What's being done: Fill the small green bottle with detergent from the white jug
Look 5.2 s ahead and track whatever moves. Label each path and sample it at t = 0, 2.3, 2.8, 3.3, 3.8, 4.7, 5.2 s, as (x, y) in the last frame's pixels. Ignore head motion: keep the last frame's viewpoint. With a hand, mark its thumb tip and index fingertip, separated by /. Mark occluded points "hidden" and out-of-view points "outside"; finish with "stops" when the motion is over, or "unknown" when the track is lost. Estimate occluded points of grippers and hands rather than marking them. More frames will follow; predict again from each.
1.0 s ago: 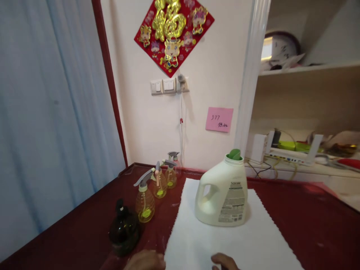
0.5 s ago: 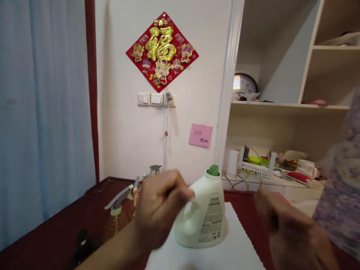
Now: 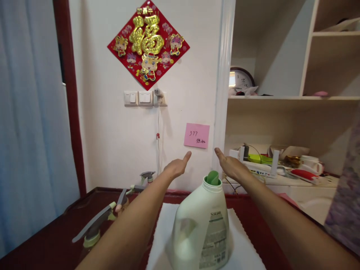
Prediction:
left hand: (191, 150)/(185, 171) outside outside outside outside outside outside

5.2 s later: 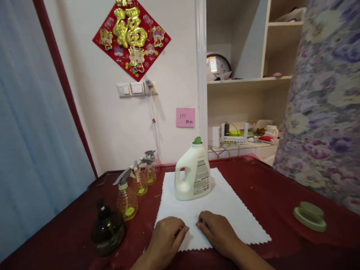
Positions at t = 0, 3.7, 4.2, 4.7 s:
left hand: (185, 225)/(184, 235) (192, 238)/(186, 238) (190, 236)/(185, 236) (195, 242)/(188, 238)

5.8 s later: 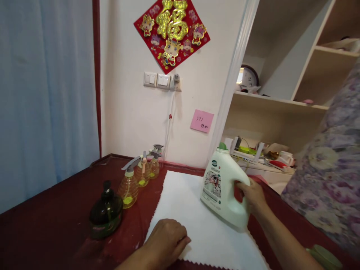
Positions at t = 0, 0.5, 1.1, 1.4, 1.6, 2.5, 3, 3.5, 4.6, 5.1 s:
white detergent jug: (224, 187) (227, 191) (232, 189) stops
small round green bottle: (106, 215) (106, 215) (106, 215) (106, 215) (107, 213) (190, 205) (191, 214) (195, 219) (192, 220) (192, 220)
black pump head: (107, 188) (107, 188) (107, 188) (107, 188) (104, 191) (181, 181) (181, 193) (180, 200) (179, 200) (180, 197)
left hand: (186, 239)/(182, 244) (186, 241)/(181, 244) (154, 207)/(156, 197) (108, 208)/(82, 191) (118, 215)/(98, 193) (196, 216)/(179, 184) (194, 228)/(180, 191) (185, 209)/(184, 195) (185, 209)/(182, 197) (183, 207)/(183, 195)
right hand: (235, 178)/(237, 182) (241, 191)/(241, 189) (203, 220)/(199, 212) (202, 221)/(195, 214) (201, 223)/(194, 216) (191, 230)/(196, 199) unknown

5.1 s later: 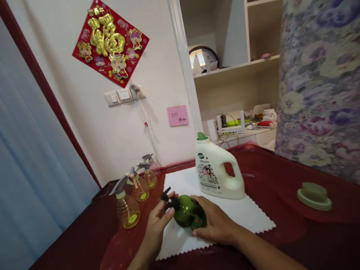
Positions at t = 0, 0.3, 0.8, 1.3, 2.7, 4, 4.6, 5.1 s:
black pump head: (169, 200) (166, 203) (167, 203) (167, 201) (157, 201) (164, 204) stops
left hand: (173, 207)/(174, 195) (175, 209)/(171, 200) (176, 207)/(173, 199) (175, 207)/(173, 196) (162, 200)/(160, 198) (174, 206)/(168, 201) stops

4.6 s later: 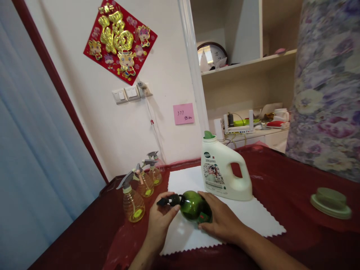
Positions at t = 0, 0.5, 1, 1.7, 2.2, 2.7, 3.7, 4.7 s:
small round green bottle: (195, 207) (196, 208) (196, 209) (197, 211) (193, 216) (195, 216) (192, 218) (189, 217)
black pump head: (169, 201) (169, 201) (169, 203) (169, 200) (172, 201) (174, 200) (181, 208) (172, 201)
left hand: (178, 204)/(172, 195) (179, 204)/(173, 196) (179, 207)/(173, 198) (178, 206)/(175, 196) (181, 209)/(177, 201) (182, 208)/(178, 199) (187, 218)/(184, 205) (178, 203)/(177, 196)

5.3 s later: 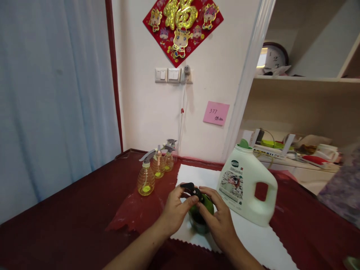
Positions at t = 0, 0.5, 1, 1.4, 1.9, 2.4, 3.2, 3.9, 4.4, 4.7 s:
small round green bottle: (201, 212) (201, 213) (201, 212) (199, 209) (197, 206) (197, 205) (195, 210) stops
black pump head: (191, 190) (190, 189) (189, 187) (191, 189) (194, 188) (195, 187) (173, 173) (107, 174) (127, 201) (127, 201)
left hand: (199, 195)/(198, 191) (197, 194)/(195, 189) (196, 190)/(194, 186) (197, 194)/(195, 188) (200, 200)/(198, 192) (205, 211)/(199, 190) (181, 177)/(174, 167) (113, 181)/(114, 171) (124, 202)/(129, 202) (119, 203)/(130, 197)
right hand: (200, 202)/(198, 192) (199, 200)/(196, 196) (196, 206)/(201, 187) (191, 217)/(196, 191) (193, 219)/(198, 189) (193, 221)/(201, 187) (191, 226)/(194, 192) (192, 222)/(196, 193) stops

